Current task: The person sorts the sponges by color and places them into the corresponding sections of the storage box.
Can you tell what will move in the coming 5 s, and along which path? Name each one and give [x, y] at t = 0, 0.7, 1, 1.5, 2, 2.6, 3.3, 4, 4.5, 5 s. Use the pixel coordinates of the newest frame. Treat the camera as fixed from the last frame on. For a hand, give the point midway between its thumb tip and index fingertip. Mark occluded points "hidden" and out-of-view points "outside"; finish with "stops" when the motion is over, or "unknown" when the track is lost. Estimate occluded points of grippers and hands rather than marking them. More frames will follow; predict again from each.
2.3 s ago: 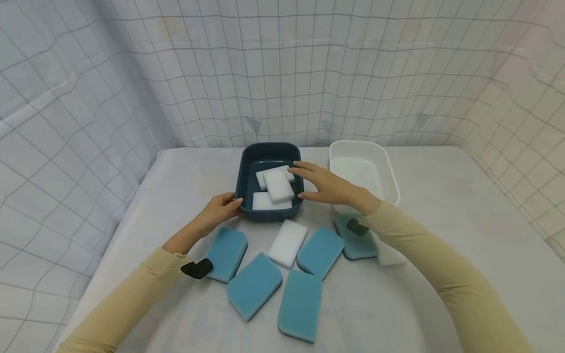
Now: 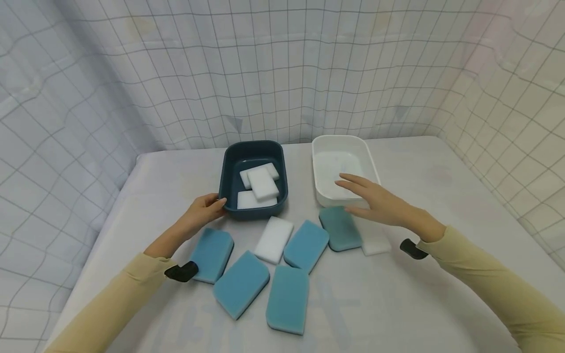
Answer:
white rectangular sponge: [373, 234] [373, 234] [373, 234] [373, 234] [373, 234] [373, 234] [373, 234] [373, 234] [381, 231] [382, 225]
right hand: [332, 196] [350, 200] [356, 206] [361, 217] [361, 223] [356, 230] [358, 236] [362, 237] [371, 237] [372, 231]

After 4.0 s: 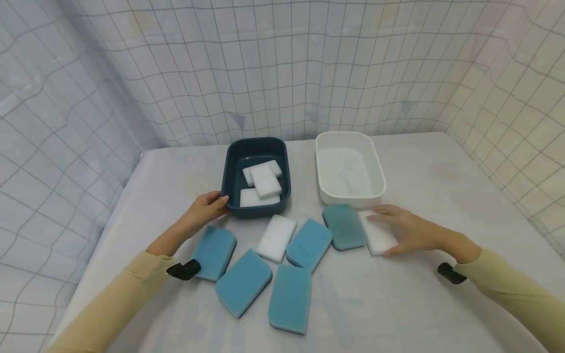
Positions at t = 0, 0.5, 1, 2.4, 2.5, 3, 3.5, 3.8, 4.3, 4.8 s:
white rectangular sponge: [378, 232] [387, 232] [388, 226] [328, 189] [322, 190] [300, 186] [268, 186] [260, 185] [249, 178] [245, 183]
right hand: [366, 236] [376, 237] [377, 231] [317, 195] [313, 195] [289, 191] [258, 191] [249, 190] [239, 182] [241, 187]

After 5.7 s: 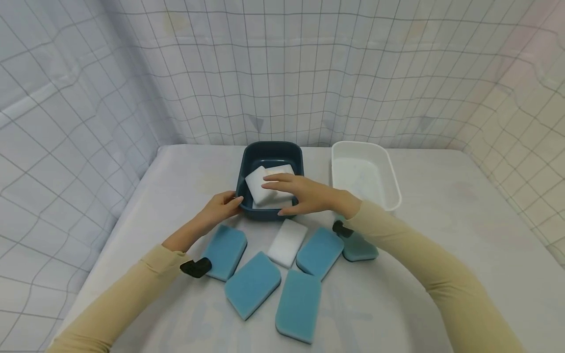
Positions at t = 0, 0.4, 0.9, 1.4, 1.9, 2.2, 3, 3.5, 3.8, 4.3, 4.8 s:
white rectangular sponge: [287, 243] [287, 243] [287, 243] [287, 243] [285, 246] [285, 246] [285, 244] [287, 241] [287, 241] [286, 226] [284, 209]
right hand: [262, 200] [265, 212] [272, 233] [271, 250] [268, 256] [267, 257] [267, 256] [269, 252] [270, 252] [268, 236] [268, 219]

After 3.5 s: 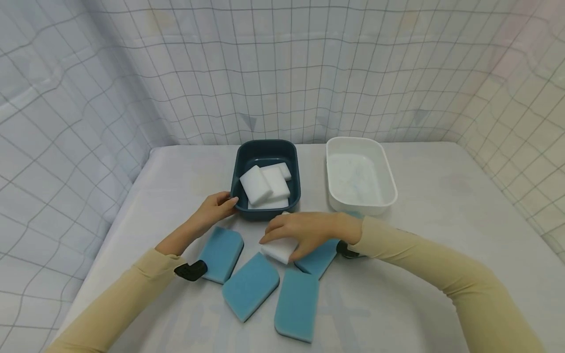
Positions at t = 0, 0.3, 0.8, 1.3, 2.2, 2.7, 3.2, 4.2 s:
white rectangular sponge: [282, 241] [283, 241] [281, 226] [279, 209] [281, 176] [271, 159] [265, 156] [265, 156]
left hand: [230, 196] [230, 196] [230, 196] [230, 198] [231, 202] [229, 200] [229, 197] [207, 203]
right hand: [265, 253] [266, 252] [263, 237] [263, 219] [266, 189] [263, 165] [279, 171] [329, 171]

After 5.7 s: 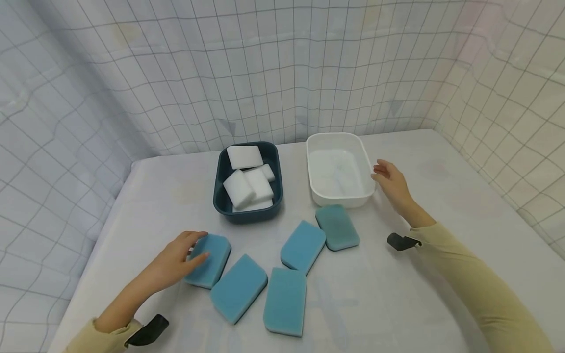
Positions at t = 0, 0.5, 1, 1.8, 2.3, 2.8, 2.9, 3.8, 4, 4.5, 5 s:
blue sponge with dark underside: [208, 261] [208, 261] [210, 260] [212, 255] [230, 243] [250, 235] [252, 234] [284, 208] [290, 201] [307, 190] [322, 177]
left hand: [200, 243] [204, 252] [206, 253] [205, 248] [223, 239] [242, 231] [244, 230] [276, 204] [282, 197] [299, 187] [312, 172]
right hand: [367, 167] [359, 178] stops

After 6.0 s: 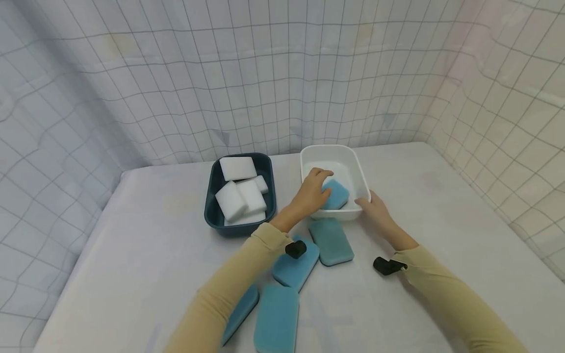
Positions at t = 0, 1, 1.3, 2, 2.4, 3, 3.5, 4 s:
left hand: [323, 180] [302, 189] [289, 197] [250, 227] [227, 248] [214, 283] [212, 294] [217, 302]

